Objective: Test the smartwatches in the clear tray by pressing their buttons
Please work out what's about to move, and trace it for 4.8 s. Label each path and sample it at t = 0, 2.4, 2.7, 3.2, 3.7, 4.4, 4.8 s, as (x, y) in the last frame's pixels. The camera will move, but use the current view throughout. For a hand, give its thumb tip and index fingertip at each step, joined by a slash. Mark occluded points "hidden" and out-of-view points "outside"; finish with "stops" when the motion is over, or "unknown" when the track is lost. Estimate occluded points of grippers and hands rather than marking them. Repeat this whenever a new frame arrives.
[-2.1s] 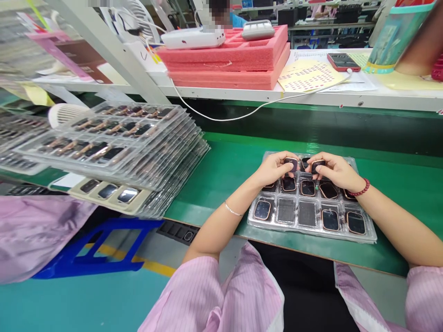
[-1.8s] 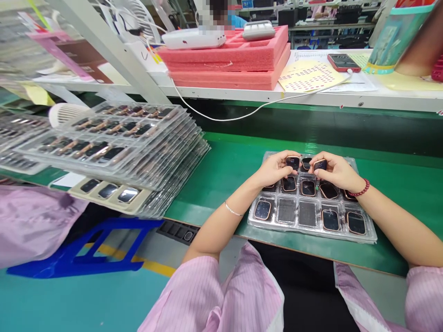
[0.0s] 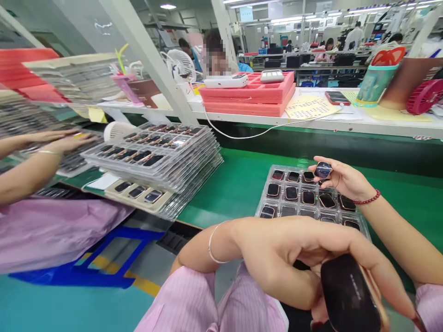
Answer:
rose-gold square smartwatch: (350, 295) (287, 176) (297, 180) (294, 178) stops
rose-gold square smartwatch: (323, 171) hidden (313, 177) stops
left hand: (328, 305)/outside (282, 185)/(290, 164) (304, 179)/(305, 174) (299, 186)/(300, 175) (296, 185)/(299, 172) stops

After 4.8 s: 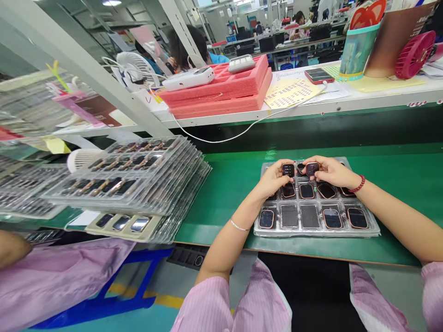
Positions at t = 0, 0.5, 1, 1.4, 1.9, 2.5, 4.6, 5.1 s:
rose-gold square smartwatch: (288, 171) (293, 170) (295, 174) (294, 173) (295, 172) (289, 175) (286, 213) (286, 213)
rose-gold square smartwatch: (312, 169) (309, 169) (306, 175) (307, 175) (306, 173) (310, 174) (308, 213) (308, 213)

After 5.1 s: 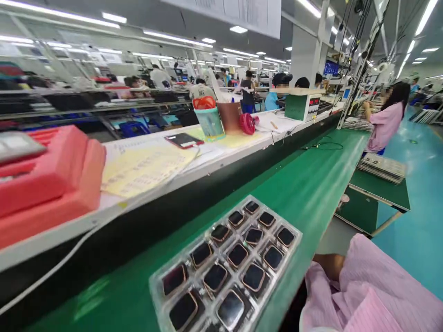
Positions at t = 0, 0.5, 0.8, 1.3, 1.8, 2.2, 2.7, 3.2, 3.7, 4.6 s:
rose-gold square smartwatch: (273, 257) (273, 257) (273, 257) (276, 250) (209, 231) (210, 230) (207, 228) (214, 228) (208, 229) (208, 231)
rose-gold square smartwatch: (285, 236) (285, 236) (285, 236) (284, 233) (231, 209) (230, 213) (225, 211) (225, 217) (226, 214) (229, 213)

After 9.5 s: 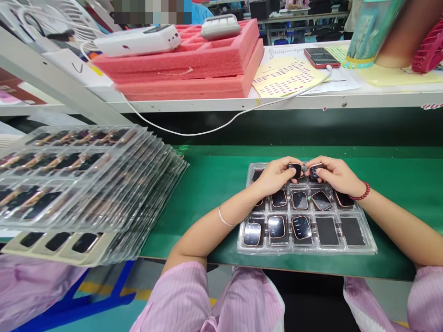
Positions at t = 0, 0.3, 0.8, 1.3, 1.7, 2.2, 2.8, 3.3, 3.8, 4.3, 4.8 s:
rose-gold square smartwatch: (295, 171) (295, 171) (271, 200) (295, 238) (298, 237) (284, 227) (294, 169) stops
rose-gold square smartwatch: (316, 172) (316, 171) (376, 207) (383, 245) (370, 235) (360, 237) (319, 169) (313, 172) stops
left hand: (297, 171)/(304, 167) (297, 170)/(304, 166) (281, 201)/(277, 187) (311, 243)/(302, 219) (309, 241)/(305, 221) (293, 232)/(292, 212) (300, 176)/(304, 162) (296, 183)/(303, 163) (296, 183)/(299, 161) (296, 179)/(300, 168) (290, 185)/(299, 162)
right hand: (313, 172)/(305, 169) (313, 171)/(305, 168) (370, 203)/(359, 198) (374, 236)/(371, 245) (365, 229)/(362, 234) (355, 240)/(345, 229) (320, 173)/(310, 157) (315, 180)/(304, 165) (312, 181)/(304, 166) (313, 180)/(304, 167) (316, 183)/(305, 164)

